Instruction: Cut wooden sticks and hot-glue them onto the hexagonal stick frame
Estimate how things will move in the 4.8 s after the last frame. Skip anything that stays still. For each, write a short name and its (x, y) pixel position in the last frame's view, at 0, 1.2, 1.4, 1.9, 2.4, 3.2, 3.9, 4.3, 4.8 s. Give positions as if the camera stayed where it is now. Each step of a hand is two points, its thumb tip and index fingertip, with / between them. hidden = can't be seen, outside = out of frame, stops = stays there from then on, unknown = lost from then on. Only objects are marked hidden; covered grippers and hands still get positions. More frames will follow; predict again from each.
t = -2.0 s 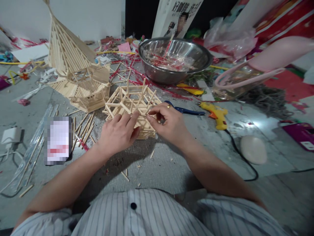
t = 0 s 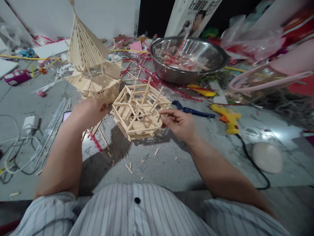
wooden stick: hidden hidden hidden hidden hidden (111, 101) (155, 126) (153, 113) (153, 113)
red and clear plastic wrapper: hidden hidden hidden hidden (179, 120) (180, 119) (175, 121) (172, 122) (172, 122)
right hand: (158, 120)/(156, 115) (163, 115)/(162, 116) (163, 115)/(162, 116) (164, 115)/(163, 116) (193, 97)/(192, 100) (185, 105)/(183, 106) (168, 124)/(165, 126) (168, 110)/(167, 111) (166, 110)/(165, 111)

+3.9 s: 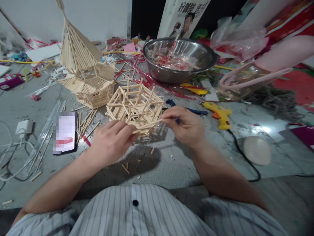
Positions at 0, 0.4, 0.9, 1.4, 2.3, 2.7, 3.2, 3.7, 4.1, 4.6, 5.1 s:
wooden stick: (148, 126) (146, 113) (147, 113) (147, 113) (145, 113) (141, 114) (140, 114) (140, 114) (140, 114) (140, 115) (152, 138)
left hand: (135, 135)/(131, 133) (130, 133)/(128, 128) (132, 133)/(132, 119) (132, 132)/(132, 117) (132, 131)/(131, 116) (132, 131)/(131, 116) (132, 131)/(131, 116) (132, 131)/(131, 116) (132, 130)/(131, 116) (133, 130)/(131, 117) (149, 141)/(145, 134)
right hand: (159, 123)/(157, 125) (160, 110)/(160, 111) (159, 110)/(158, 110) (157, 110)/(157, 111) (155, 110)/(153, 108) (144, 114)/(144, 112) (144, 113)/(142, 113) (144, 113)/(142, 113) (144, 113)/(142, 113) (145, 113)/(144, 114) (156, 140)/(152, 139)

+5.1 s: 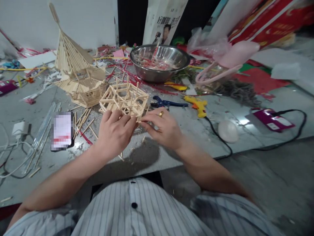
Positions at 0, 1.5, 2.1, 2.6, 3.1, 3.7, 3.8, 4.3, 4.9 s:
wooden stick: (139, 122) (136, 113) (120, 118) (129, 125) (124, 118) (125, 119) (127, 120) stops
blue cutting pliers: (164, 104) (213, 84) (136, 103) (143, 105) (150, 107) (134, 120) (132, 122) stops
left hand: (136, 124)/(133, 121) (131, 120)/(131, 123) (118, 130)/(120, 130) (125, 136)/(127, 135) (120, 129)/(123, 128) (118, 128)/(122, 126) (119, 129)/(123, 128) (120, 130)/(121, 134) (117, 130)/(120, 135)
right hand: (142, 123)/(139, 123) (186, 107)/(190, 106) (141, 128)/(141, 124) unknown

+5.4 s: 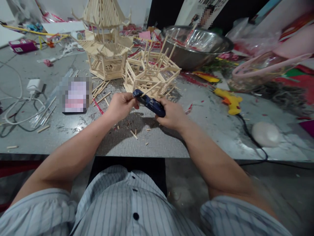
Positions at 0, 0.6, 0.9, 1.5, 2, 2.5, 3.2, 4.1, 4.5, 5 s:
wooden stick: (149, 90) (150, 89) (151, 88) (152, 90) (154, 92) (157, 100) (155, 96) (154, 92) stops
left hand: (134, 101)/(137, 108) (138, 102)/(138, 105) (138, 99)/(138, 105) (140, 101)/(137, 107) (146, 103)/(139, 109) (147, 110)/(138, 116) (148, 107)/(140, 116) (147, 104)/(138, 113) (141, 104)/(137, 111) (148, 106)/(138, 114)

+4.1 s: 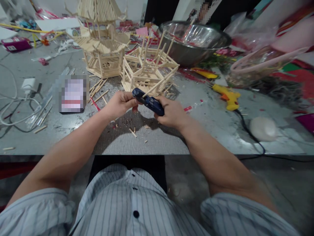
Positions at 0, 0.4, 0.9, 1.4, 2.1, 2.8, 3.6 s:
left hand: (145, 101)/(136, 110) (139, 102)/(135, 109) (145, 103)/(136, 112) (142, 104)/(136, 112) (139, 101)/(138, 108) (137, 99)/(138, 103) (141, 102)/(133, 111)
right hand: (154, 115)/(150, 100) (154, 114)/(149, 96) (156, 116)/(147, 96) (157, 118)/(146, 96) (158, 117)/(147, 94) (157, 116)/(148, 92) (156, 116)/(147, 95)

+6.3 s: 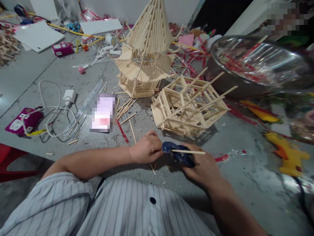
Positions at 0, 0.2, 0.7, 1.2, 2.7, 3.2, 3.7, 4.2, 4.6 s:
wooden stick: (187, 151) (185, 151) (186, 151) (192, 160) (178, 137) (171, 145) stops
blue cutting pliers: (179, 155) (178, 155) (178, 152) (181, 157) hidden (240, 148) stops
left hand: (165, 152)/(159, 155) (164, 151)/(158, 156) (167, 151)/(160, 155) (181, 166)/(164, 170) (168, 142)/(157, 146) (166, 145)/(159, 146) (165, 145)/(157, 147) (163, 145)/(157, 147) (166, 145)/(157, 147)
right hand: (182, 159)/(176, 146) (183, 160)/(175, 149) (180, 159)/(176, 143) (180, 164)/(181, 141) unknown

